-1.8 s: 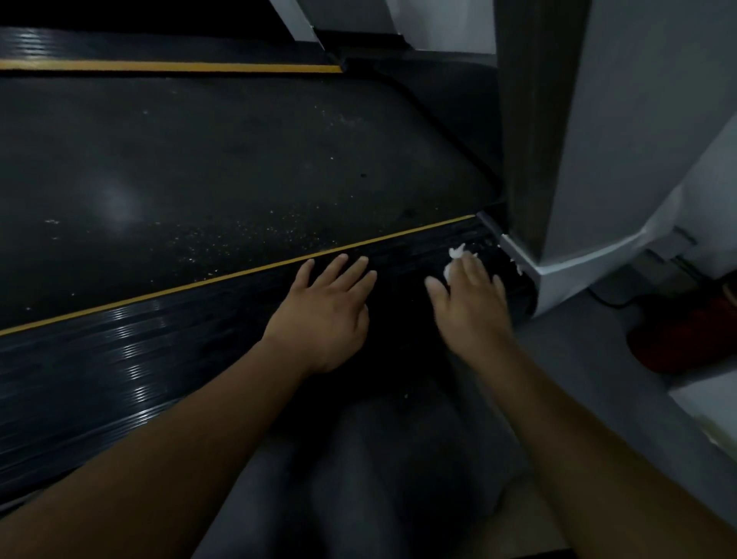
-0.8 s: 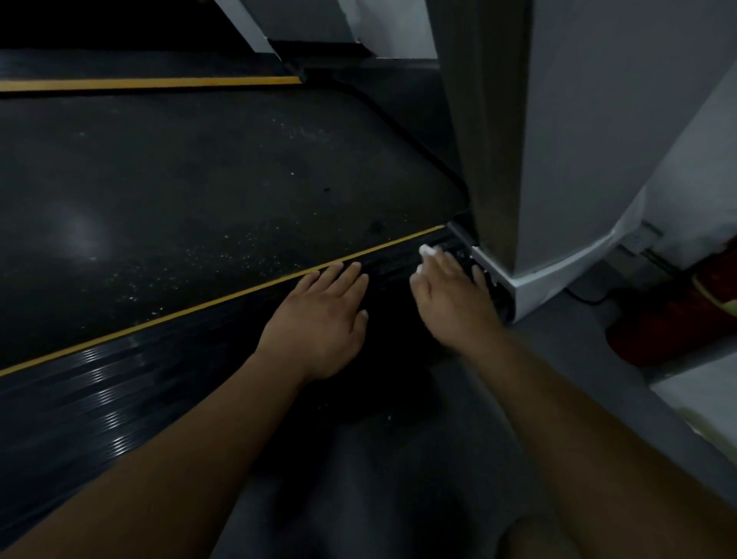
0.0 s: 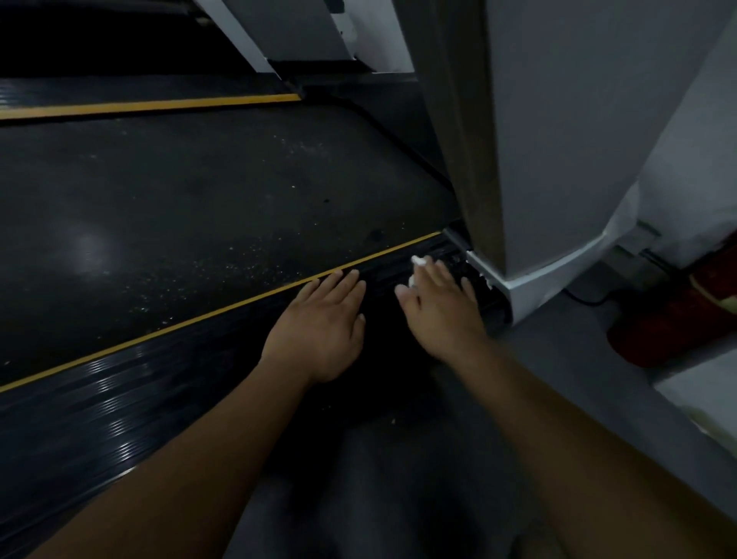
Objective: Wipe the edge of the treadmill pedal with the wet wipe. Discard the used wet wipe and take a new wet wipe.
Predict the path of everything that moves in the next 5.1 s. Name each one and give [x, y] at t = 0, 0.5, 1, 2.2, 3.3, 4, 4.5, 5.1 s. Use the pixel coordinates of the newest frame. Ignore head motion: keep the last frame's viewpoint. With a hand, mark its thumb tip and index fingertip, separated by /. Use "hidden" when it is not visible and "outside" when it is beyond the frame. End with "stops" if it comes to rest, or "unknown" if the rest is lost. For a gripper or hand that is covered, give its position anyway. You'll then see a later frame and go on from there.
crumpled white wet wipe: [417, 267] [389, 324] [479, 362] hidden hidden hidden hidden hidden
left hand: [364, 309]/[364, 269] [367, 322]/[358, 281] [471, 387]/[472, 341] unknown
right hand: [401, 287]/[411, 261] [406, 339]/[381, 310] [480, 377]/[479, 367] unknown

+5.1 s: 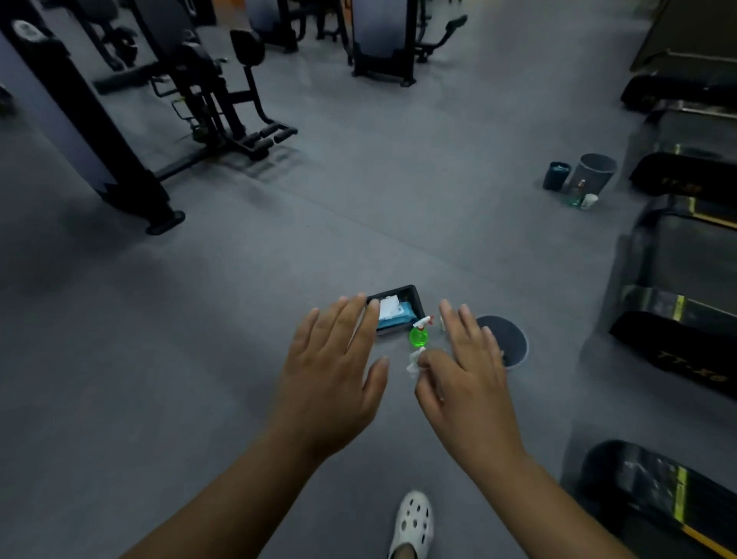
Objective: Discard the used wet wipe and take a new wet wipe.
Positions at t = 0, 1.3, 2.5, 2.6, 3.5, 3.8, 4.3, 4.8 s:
crumpled white wet wipe: [416, 362] [511, 286] hidden hidden hidden hidden hidden hidden
fresh white wet wipe: [390, 308] [390, 308] [390, 308] [390, 308] [390, 263] [390, 267] [388, 288] [385, 292]
left hand: [380, 359]/[368, 308] [504, 273]/[505, 265] [381, 295]/[377, 290] [379, 303]/[375, 299] [386, 264]/[382, 261] [381, 271]/[379, 266] [380, 287]/[381, 286] [377, 288]/[378, 286]
right hand: [420, 379]/[422, 379] [515, 291]/[516, 288] [393, 307]/[392, 301] [390, 315]/[388, 306] [390, 275]/[392, 264] [394, 279]/[394, 265] [396, 294]/[395, 284] [393, 292]/[393, 291]

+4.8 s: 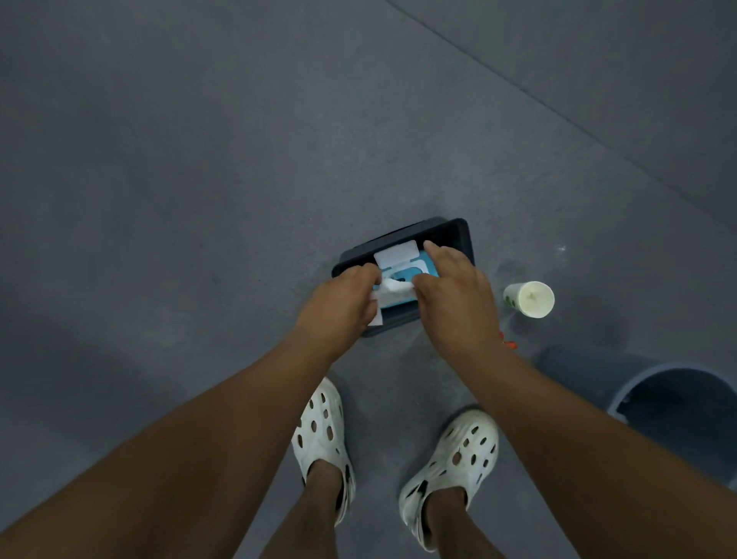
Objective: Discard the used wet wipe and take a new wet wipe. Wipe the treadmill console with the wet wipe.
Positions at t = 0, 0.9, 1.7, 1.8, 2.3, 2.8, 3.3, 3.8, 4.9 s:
fresh white wet wipe: [395, 286] [411, 268] [463, 245] [470, 256] [464, 266] [478, 292] hidden hidden hidden
left hand: [371, 298]/[375, 282] [414, 275]/[412, 250] [343, 271]/[341, 272] [342, 276]/[339, 274] [400, 292]/[401, 250] [477, 285]/[468, 279] unknown
right hand: [421, 304]/[421, 298] [430, 294]/[432, 293] [551, 235]/[548, 224] [558, 243]/[553, 238] [507, 264]/[504, 270] [508, 302]/[522, 283] unknown

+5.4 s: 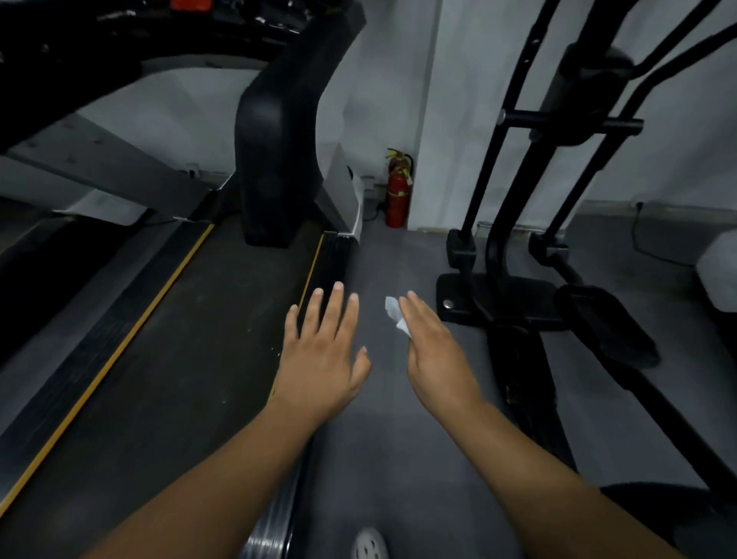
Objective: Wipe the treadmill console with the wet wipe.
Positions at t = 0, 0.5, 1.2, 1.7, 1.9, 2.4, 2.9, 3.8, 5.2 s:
fresh white wet wipe: [396, 313] [399, 224] [357, 249] [329, 264] [329, 252] [327, 258] [330, 244] [334, 242] [334, 235]
left hand: [361, 350]/[348, 302] [382, 236]/[369, 220] [352, 264]/[340, 258] [332, 277]/[321, 271] [332, 277]/[319, 271] [330, 271]/[316, 266] [331, 267]/[317, 262] [330, 259]/[320, 252] [330, 259]/[320, 252]
right hand: [419, 335]/[404, 295] [416, 242]/[405, 219] [366, 258]/[358, 246] [328, 278]/[323, 274] [322, 266]/[320, 259] [330, 272]/[322, 267] [326, 257]/[321, 250] [334, 254]/[329, 247] [326, 248]/[328, 238]

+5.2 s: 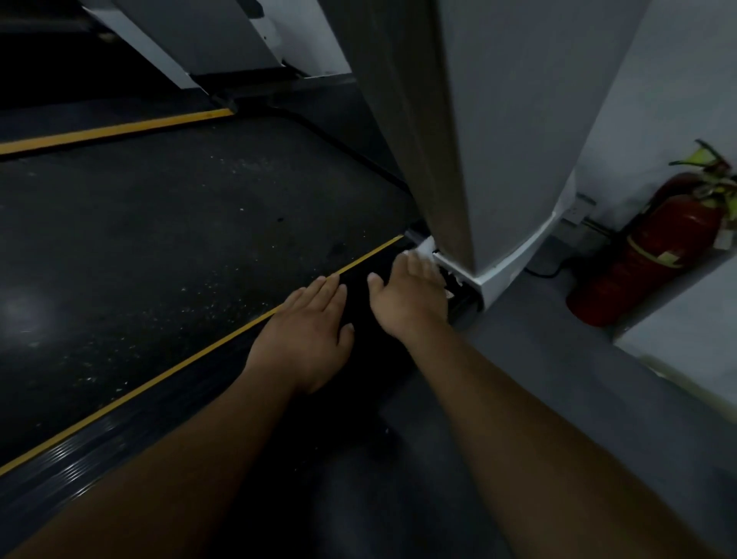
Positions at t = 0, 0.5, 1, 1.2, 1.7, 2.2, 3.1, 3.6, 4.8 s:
fresh white wet wipe: [427, 252] [369, 300] [373, 285] [339, 310] [325, 368] [298, 362] hidden hidden hidden
left hand: [352, 317]/[344, 275] [346, 332]/[332, 289] [298, 379]/[290, 310] [294, 382]/[290, 313] [284, 409]/[286, 334] [258, 412]/[262, 338] unknown
right hand: [377, 273]/[407, 250] [344, 344]/[355, 320] [350, 320]/[354, 289] [320, 363]/[322, 328] [340, 444]/[303, 396] [306, 419]/[282, 373] unknown

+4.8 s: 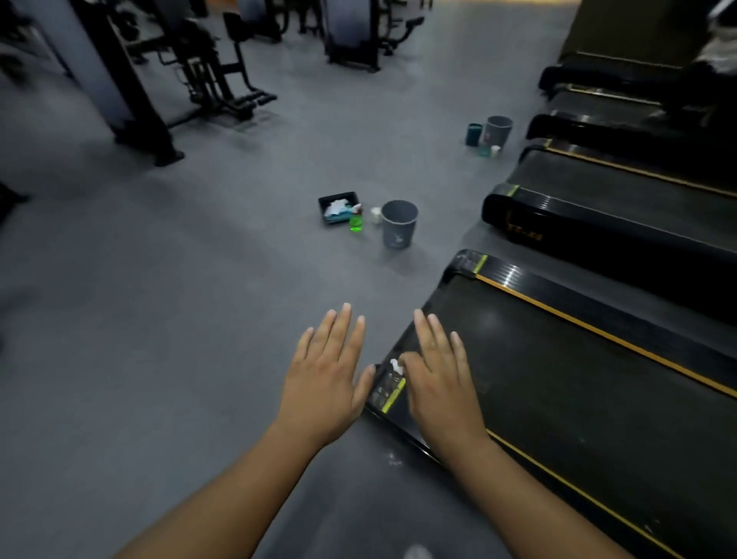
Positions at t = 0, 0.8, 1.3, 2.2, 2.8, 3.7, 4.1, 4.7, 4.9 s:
fresh white wet wipe: [397, 367] [323, 133] [428, 124] [735, 188] outside hidden hidden hidden hidden
left hand: [369, 366]/[356, 323] [305, 132]/[307, 113] [416, 110]/[430, 96] outside outside unknown
right hand: [410, 380]/[406, 376] [328, 128]/[331, 137] [431, 126]/[431, 130] outside/[735, 198] outside unknown

